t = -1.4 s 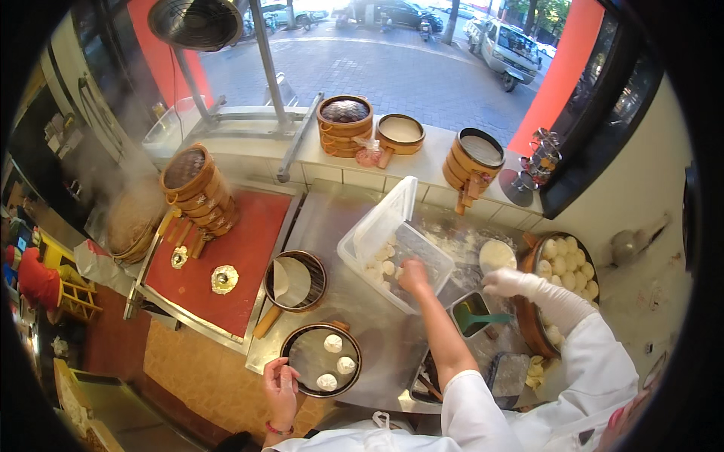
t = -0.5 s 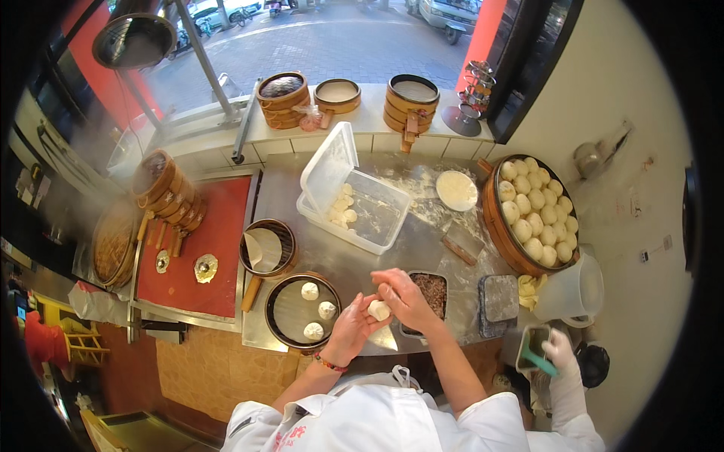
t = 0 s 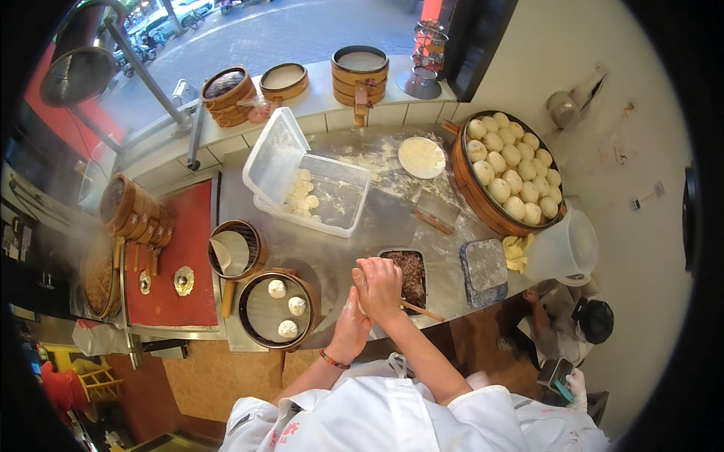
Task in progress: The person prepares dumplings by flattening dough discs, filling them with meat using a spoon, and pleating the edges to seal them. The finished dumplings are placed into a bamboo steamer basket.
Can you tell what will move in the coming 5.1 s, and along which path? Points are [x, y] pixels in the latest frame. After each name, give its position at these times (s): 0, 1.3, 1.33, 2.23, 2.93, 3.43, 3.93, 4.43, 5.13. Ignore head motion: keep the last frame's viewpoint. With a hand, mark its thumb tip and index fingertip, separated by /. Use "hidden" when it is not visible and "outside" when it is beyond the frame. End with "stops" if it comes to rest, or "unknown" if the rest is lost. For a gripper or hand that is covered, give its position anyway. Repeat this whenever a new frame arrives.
white dough disc (dumpling wrapper): hidden [372, 315] [372, 315] [366, 319] [369, 318] [366, 319] [373, 314] [387, 294] [362, 303]
flat wooden filling spoon: [421, 310] [404, 300] [404, 300] [400, 315] [401, 309] [403, 322] [409, 323] [394, 312] [408, 318]
left hand: [353, 290]/[371, 283] [373, 311]/[378, 309] [373, 311]/[378, 309] [365, 310]/[372, 312] [369, 309]/[376, 312] [367, 313]/[373, 315] [369, 305]/[378, 307] [383, 286]/[394, 286] [357, 292]/[365, 293]
right hand: [356, 271]/[362, 261] [421, 326]/[416, 304] [420, 326]/[415, 304] [420, 321]/[411, 305] [417, 321]/[408, 306] [422, 320]/[413, 316] [430, 327]/[423, 316] [411, 339]/[409, 322] [426, 324]/[424, 320]

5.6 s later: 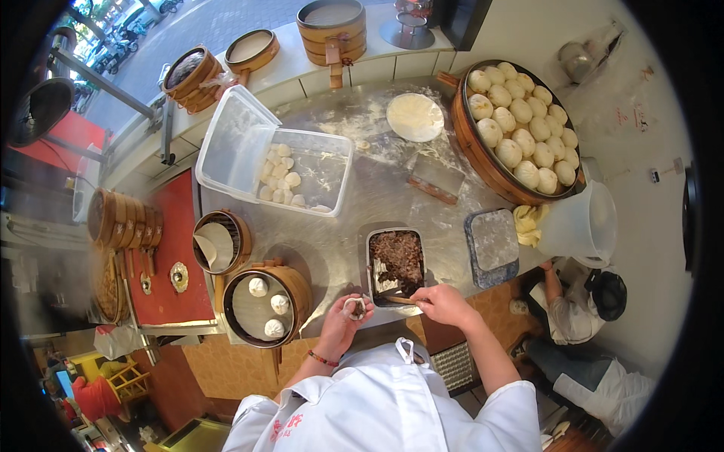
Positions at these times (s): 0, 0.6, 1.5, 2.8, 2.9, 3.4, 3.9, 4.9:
white dough disc (dumpling wrapper): [354, 307] [373, 292] [371, 281] [352, 302] [351, 299] [362, 279] [377, 281] [374, 261]
left hand: [353, 299]/[358, 295] [367, 282]/[376, 279] [370, 276]/[374, 267] [350, 300]/[353, 292] [351, 296]/[354, 289] [365, 272]/[367, 267] [371, 271]/[380, 270] [381, 274]/[385, 268]
right hand: [420, 302]/[414, 299] [423, 321]/[420, 307] [409, 330]/[409, 317] [416, 305]/[409, 303] [416, 306]/[411, 303] [423, 314]/[415, 308] [417, 321]/[418, 309] [405, 306]/[402, 311]

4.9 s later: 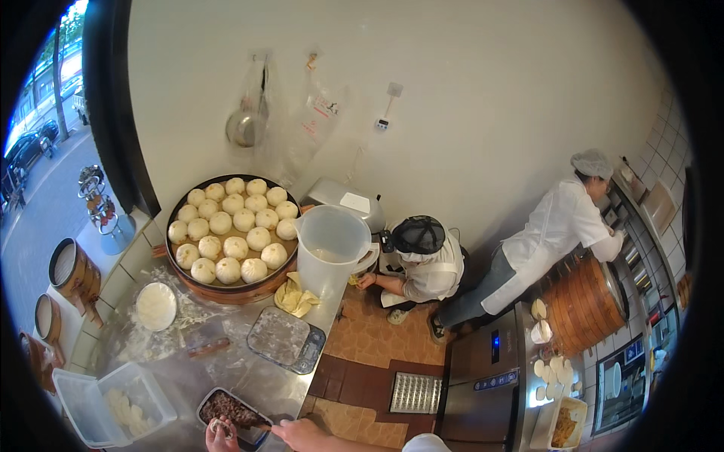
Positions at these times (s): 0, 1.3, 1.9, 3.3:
white dough disc (dumpling wrapper): [221, 427] [238, 446] [237, 449] [242, 442]
left hand: [234, 431]/[232, 425] [237, 445]/[225, 430] stops
right hand: [279, 433]/[283, 436] [242, 438]/[237, 433] [244, 443]/[243, 440] [247, 440]/[245, 437]

